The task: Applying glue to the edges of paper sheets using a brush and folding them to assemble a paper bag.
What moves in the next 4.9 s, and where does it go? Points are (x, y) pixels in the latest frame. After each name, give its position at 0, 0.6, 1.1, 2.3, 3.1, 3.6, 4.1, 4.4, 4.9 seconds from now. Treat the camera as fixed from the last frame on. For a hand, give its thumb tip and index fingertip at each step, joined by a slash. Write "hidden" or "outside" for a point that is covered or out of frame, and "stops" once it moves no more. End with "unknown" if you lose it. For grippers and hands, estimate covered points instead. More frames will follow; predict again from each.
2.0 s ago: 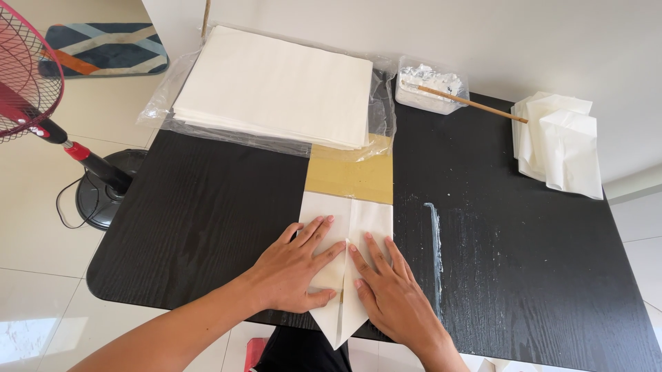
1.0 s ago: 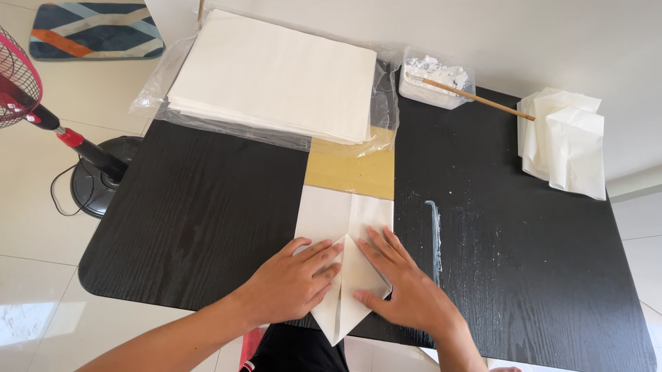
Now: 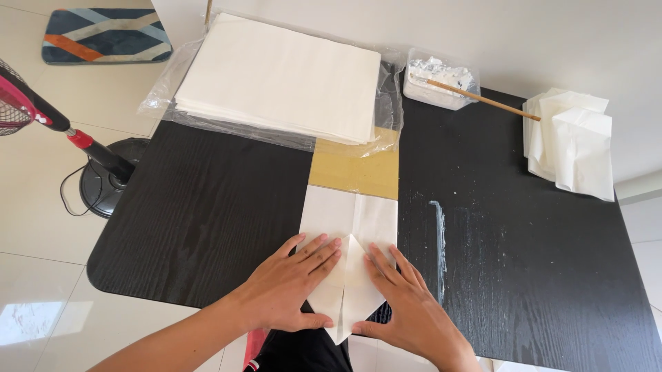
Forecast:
white folded paper bag: (348, 255) (348, 242) stops
left hand: (334, 323)/(341, 250) (339, 317)/(343, 233) (339, 312)/(346, 220) (339, 317)/(348, 218) (339, 316)/(349, 217) (338, 314)/(357, 222) (335, 317)/(354, 219) (352, 282)/(349, 220) (335, 238)/(334, 210)
right hand: (350, 329)/(366, 256) (338, 318)/(365, 232) (335, 321)/(354, 220) (338, 309)/(353, 216) (343, 301)/(365, 214) unknown

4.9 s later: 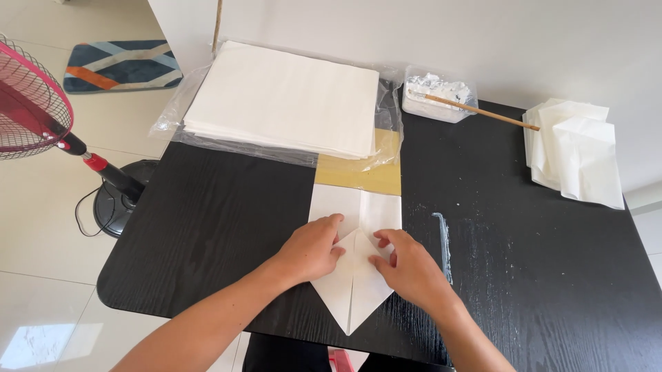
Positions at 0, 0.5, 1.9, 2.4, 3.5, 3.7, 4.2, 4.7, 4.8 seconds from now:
white folded paper bag: (355, 251) (354, 252) (352, 263) (351, 285) (350, 289) stops
yellow template board: (359, 170) (359, 170) (357, 176) (357, 192) stops
left hand: (340, 250)/(339, 221) (337, 252)/(340, 251) (340, 363)/(351, 284) (330, 354)/(350, 329) (337, 365)/(359, 345) (335, 365)/(360, 345) (333, 368)/(363, 349) (322, 345)/(350, 324) (325, 347)/(350, 326)
right hand: (376, 259)/(377, 237) (374, 259)/(370, 254) (342, 356)/(351, 289) (360, 356)/(351, 330) outside/(343, 371) outside outside (355, 370)/(357, 345) (359, 366)/(356, 343)

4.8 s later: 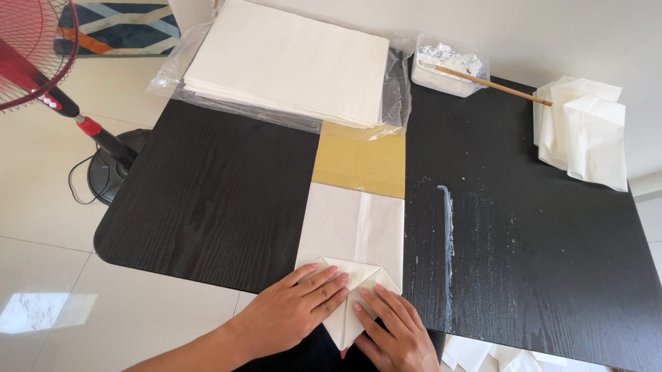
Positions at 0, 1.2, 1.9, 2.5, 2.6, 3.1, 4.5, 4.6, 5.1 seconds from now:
white folded paper bag: (351, 257) (349, 254) (350, 254) (352, 248) (352, 248) (351, 247) (351, 244) (351, 237) (361, 204)
yellow template board: (360, 160) (360, 160) (360, 160) (360, 160) (360, 160) (360, 160) (360, 157) (361, 153) (366, 133)
left hand: (323, 311)/(349, 291) (320, 319)/(329, 315) (312, 309)/(324, 304) (339, 292)/(337, 247) (343, 289)/(337, 245) (341, 302)/(329, 304) (346, 270)/(331, 275) (346, 264)/(332, 269) (354, 226)/(343, 228)
right hand: (356, 331)/(355, 308) (365, 324)/(364, 321) (367, 325)/(367, 319) (362, 305)/(376, 295) (360, 298)/(375, 290) (357, 310)/(365, 310) (353, 278)/(371, 282) (353, 272)/(372, 278) (365, 234)/(383, 240)

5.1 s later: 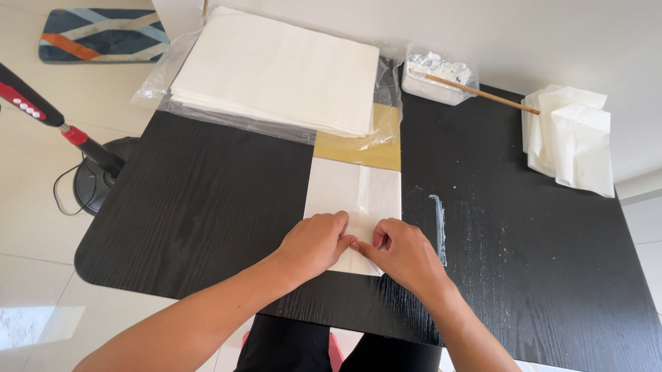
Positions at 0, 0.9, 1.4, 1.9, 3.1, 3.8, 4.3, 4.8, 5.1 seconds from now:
wooden glue brush: (477, 92) (507, 62) (536, 59) (529, 47) (504, 93) (428, 117) (451, 105) stops
left hand: (347, 240)/(336, 242) (360, 230)/(353, 208) (357, 229)/(352, 215) (353, 229)/(346, 219) (348, 212)/(341, 220) (348, 207)/(347, 217) stops
right hand: (358, 248)/(377, 254) (511, 65)/(505, 70) (541, 57)/(533, 68) (528, 48)/(525, 54) (475, 123)/(478, 124) (404, 158)/(407, 156) (423, 147)/(425, 147) (416, 146)/(420, 146) (421, 150)/(425, 149)

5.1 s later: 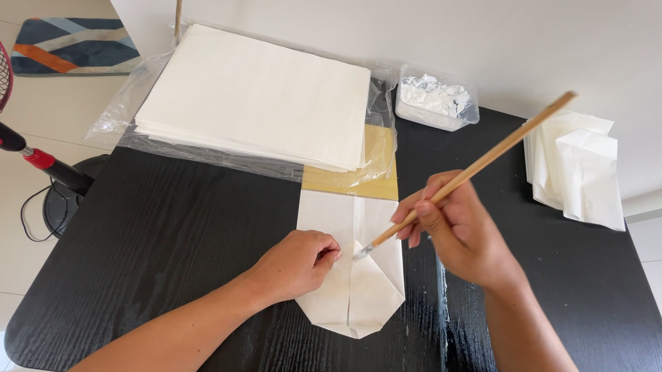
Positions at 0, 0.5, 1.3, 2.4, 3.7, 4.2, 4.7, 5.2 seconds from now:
wooden glue brush: (464, 177) (485, 172) (462, 179) (435, 182) (489, 180) (487, 180) (475, 184) (461, 185)
right hand: (423, 205)/(427, 203) (432, 195)/(432, 189) (421, 209)/(421, 204) (394, 210)/(404, 205) (422, 197)/(427, 197) (418, 200)/(425, 201) (408, 205)/(417, 206) (403, 206)/(413, 209)

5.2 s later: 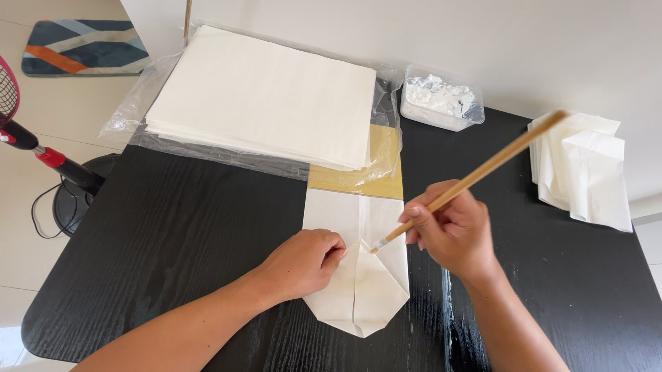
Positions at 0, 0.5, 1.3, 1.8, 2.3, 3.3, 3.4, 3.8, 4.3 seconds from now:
wooden glue brush: (468, 183) (489, 180) (457, 183) (446, 191) (489, 182) (439, 203) (462, 202) (450, 201) (451, 191)
left hand: (337, 254)/(336, 264) (337, 253)/(337, 262) (336, 254)/(337, 263) (337, 254)/(338, 263) (336, 254)/(337, 263) (333, 263)/(338, 253) (332, 263)/(338, 244) (328, 264)/(335, 230) (320, 265)/(328, 215)
right hand: (409, 204)/(420, 207) (419, 206)/(429, 207) (407, 215)/(417, 215) (398, 218)/(408, 215) (420, 209)/(426, 209) (389, 223)/(397, 221) (402, 215)/(409, 215) (393, 216)/(403, 214) (419, 212)/(407, 210)

